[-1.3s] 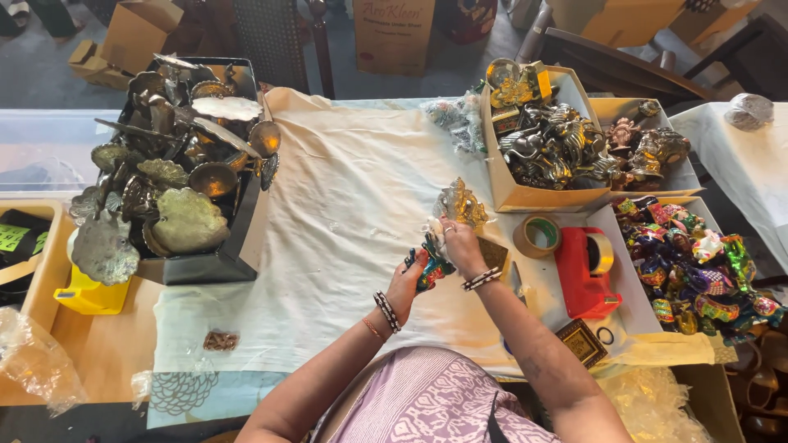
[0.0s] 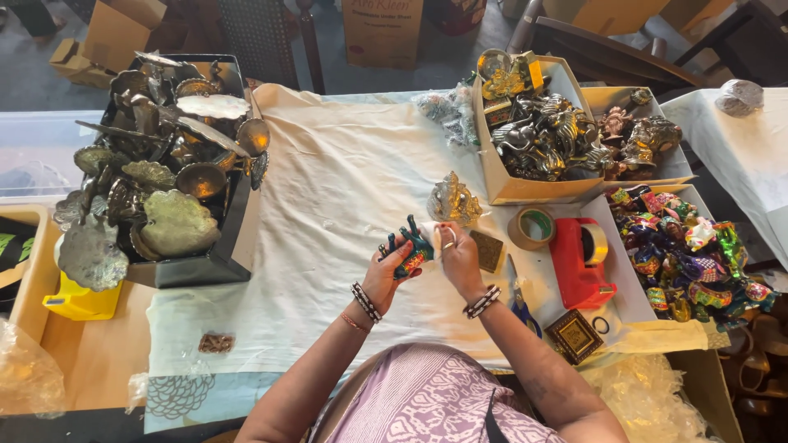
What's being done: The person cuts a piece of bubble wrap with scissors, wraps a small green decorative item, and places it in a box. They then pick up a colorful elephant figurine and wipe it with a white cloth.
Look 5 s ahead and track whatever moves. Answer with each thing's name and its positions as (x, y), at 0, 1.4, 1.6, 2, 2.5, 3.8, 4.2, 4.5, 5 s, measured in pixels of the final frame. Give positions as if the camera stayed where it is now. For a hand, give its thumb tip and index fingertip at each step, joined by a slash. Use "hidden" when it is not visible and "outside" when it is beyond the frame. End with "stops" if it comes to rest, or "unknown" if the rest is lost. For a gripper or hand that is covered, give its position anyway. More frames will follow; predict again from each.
teal painted animal figurine: (412, 250) (409, 244) (415, 254) (419, 248) (401, 256) (385, 253) (406, 256) (410, 256) (417, 286)
small white wiping cloth: (441, 239) (432, 244) (437, 236) (456, 225) (430, 243) (405, 247) (425, 246) (436, 228) (397, 234)
left hand: (406, 244)/(413, 238) (404, 243)/(409, 237) (412, 251)/(410, 242) (412, 253)/(406, 239) (405, 243)/(406, 240) (379, 231)/(392, 232) (390, 236)/(396, 240) (387, 235)/(396, 240) (411, 255)/(415, 251)
right hand: (439, 226)/(431, 229) (418, 256)/(421, 243) (429, 248)/(428, 239) (459, 225)/(443, 231) (424, 254)/(422, 236) (414, 258)/(415, 239) (429, 237)/(416, 243) (438, 232)/(435, 237) (408, 246)/(403, 220)

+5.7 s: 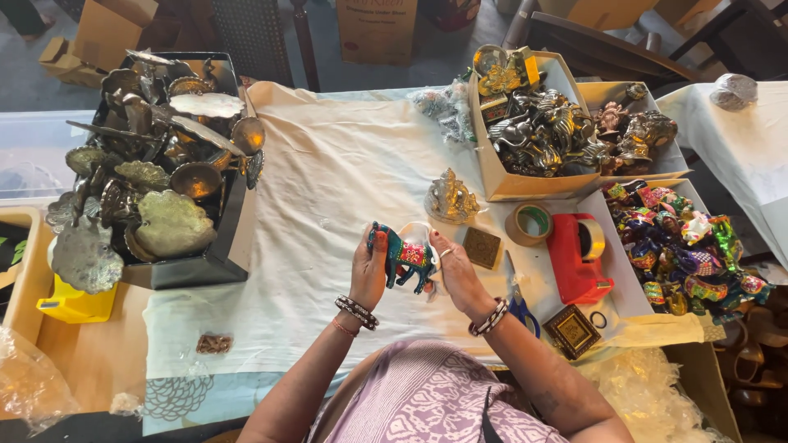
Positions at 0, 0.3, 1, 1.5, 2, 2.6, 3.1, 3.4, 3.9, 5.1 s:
teal painted animal figurine: (408, 255) (396, 251) (407, 251) (420, 257) (412, 247) (411, 240) (417, 249) (412, 254) (410, 253) (396, 235)
small white wiping cloth: (424, 244) (425, 250) (429, 260) (437, 228) (440, 241) (458, 235) (446, 269) (437, 259) (446, 255) (435, 241)
left hand: (379, 235)/(391, 239) (378, 233)/(389, 237) (393, 232)/(394, 236) (413, 253)/(417, 246) (402, 249)/(407, 234) (387, 241)/(401, 231) (398, 255)/(406, 242) (405, 260)/(402, 280) (391, 252)/(398, 284) (387, 240)/(396, 264)
right hand: (437, 231)/(415, 241) (427, 242)/(421, 237) (444, 244)/(418, 244) (450, 229)/(439, 228) (435, 240)/(433, 231) (461, 230)/(448, 238) (437, 258)/(427, 268) (436, 262)/(436, 256) (443, 248)/(434, 258) (440, 248)/(436, 237)

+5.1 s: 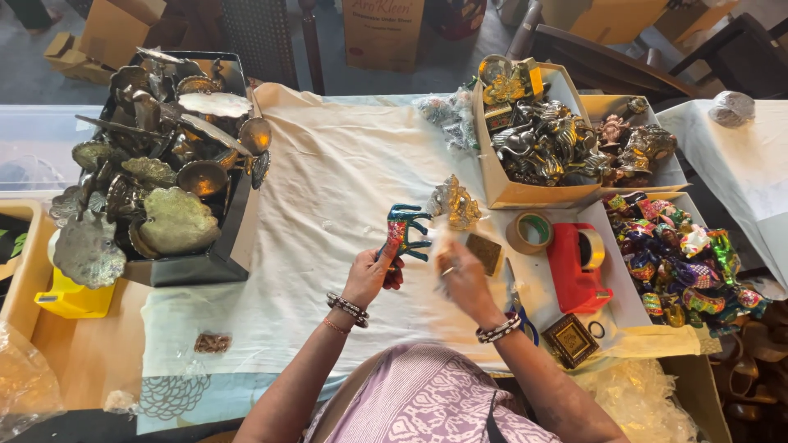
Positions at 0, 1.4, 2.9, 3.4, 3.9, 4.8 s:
teal painted animal figurine: (400, 239) (413, 249) (432, 258) (476, 265) (479, 292) (441, 297)
small white wiping cloth: (440, 246) (418, 269) (453, 272) (498, 278) (531, 258) (426, 288)
left hand: (392, 244)/(399, 268) (406, 256)/(406, 276) (428, 265)/(423, 291) (471, 274)/(470, 298) (480, 299)/(468, 308) (429, 306)/(412, 300)
right hand: (444, 254)/(440, 243) (428, 273)/(433, 261) (447, 290)/(443, 279) (490, 288)/(483, 284) (512, 272)/(522, 249) (423, 296)/(427, 287)

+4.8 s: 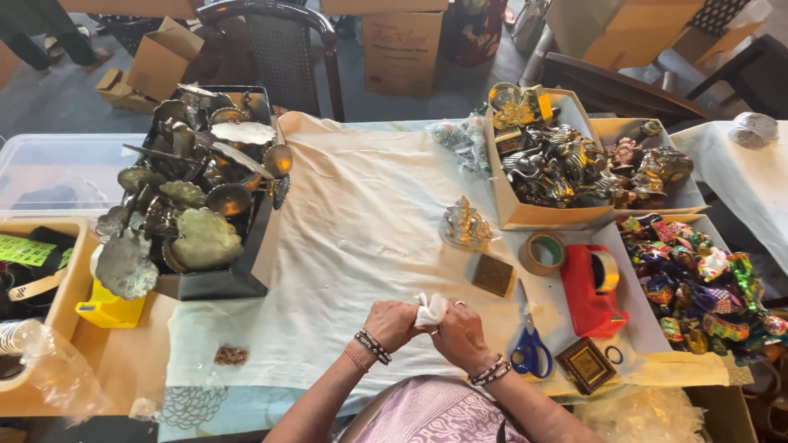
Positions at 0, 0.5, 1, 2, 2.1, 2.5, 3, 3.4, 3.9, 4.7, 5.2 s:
teal painted animal figurine: (445, 319) (423, 321) (406, 305) (398, 286) (400, 284) (391, 279) (380, 275) (387, 284) (403, 280) (402, 302) (418, 302)
small white wiping cloth: (430, 310) (448, 295) (436, 291) (401, 303) (404, 303) (433, 292) (441, 311) (417, 286) (409, 293) (413, 287) (447, 292)
left hand: (433, 328)/(417, 321) (414, 330)/(395, 322) (401, 303)/(398, 320) (398, 293)/(392, 306) (399, 293)/(393, 304) (391, 285)/(389, 295) (379, 279)/(378, 291) (388, 288)/(385, 300) (400, 291)/(398, 303) (406, 304)/(399, 311) (409, 311)/(409, 311)
right hand: (427, 318)/(431, 309) (453, 293)/(443, 296) (430, 305)/(426, 292) (400, 316)/(407, 294) (401, 313)/(409, 289) (427, 298)/(434, 291) (452, 343)/(433, 318) (414, 303)/(417, 286) (409, 303)/(412, 292) (416, 286)/(421, 268) (453, 277)/(443, 283)

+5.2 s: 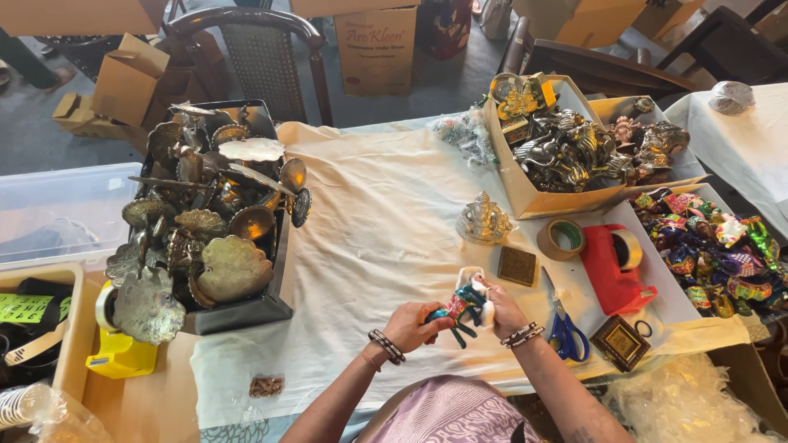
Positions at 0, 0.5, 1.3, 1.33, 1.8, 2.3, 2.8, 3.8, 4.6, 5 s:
teal painted animal figurine: (458, 309) (443, 296) (433, 281) (433, 282) (444, 308) (442, 315) (464, 341) (458, 341) (423, 304) (413, 301)
small white wiping cloth: (477, 293) (462, 302) (457, 296) (458, 295) (473, 322) (463, 276) (471, 291) (483, 287) (472, 307) (473, 305)
left hand: (452, 320)/(448, 320) (439, 304)/(436, 305) (432, 292)/(432, 295) (432, 293)/(432, 296) (443, 338)/(448, 291) (446, 324)/(447, 312) (456, 328)/(468, 326) (448, 323)/(463, 340) (430, 310)/(413, 301) (419, 297)/(408, 296)
right hand: (480, 277)/(471, 284) (454, 294)/(443, 292) (446, 299)/(450, 300) (447, 297)/(450, 300) (462, 295)/(453, 300) (463, 287)/(454, 286) (480, 286)/(471, 287) (493, 273)/(480, 282) (460, 321)/(473, 296) (477, 318)/(474, 304)

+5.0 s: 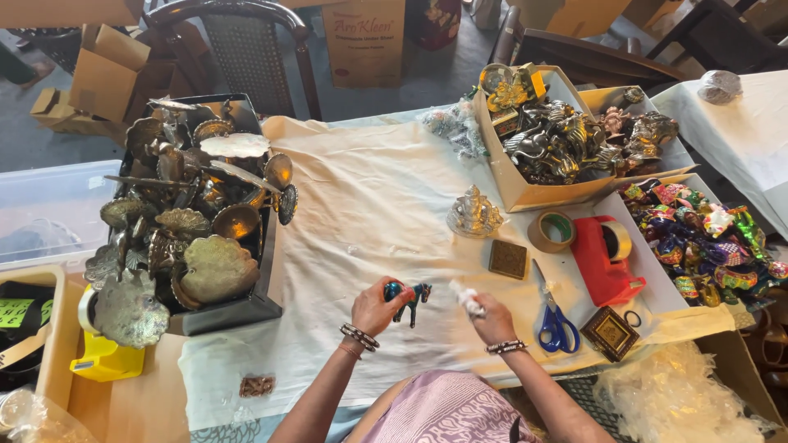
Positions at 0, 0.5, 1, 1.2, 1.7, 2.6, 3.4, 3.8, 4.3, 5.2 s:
teal painted animal figurine: (406, 297) (424, 312) (420, 306) (421, 314) (421, 306) (421, 299) (431, 301) (422, 296) (425, 281) (435, 287)
small white wiping cloth: (467, 299) (444, 294) (445, 286) (441, 305) (455, 283) (461, 285) (455, 277) (434, 274) (471, 272) (472, 271)
left hand: (412, 292)/(401, 291) (436, 306)/(429, 300) (426, 284)/(424, 291) (423, 281)/(422, 292) (418, 278)/(422, 292) (410, 267)/(406, 268) (417, 267)/(423, 273) (420, 263)/(419, 258) (404, 256)/(411, 258) (442, 294)/(432, 275)
right hand: (471, 312)/(467, 298) (439, 300)/(437, 297) (444, 300)/(445, 289) (434, 308)/(432, 298) (443, 292)/(442, 288) (452, 289)/(447, 294) (453, 283)/(446, 283) (431, 295)/(439, 273) (469, 267)/(458, 263) (457, 278)/(462, 279)

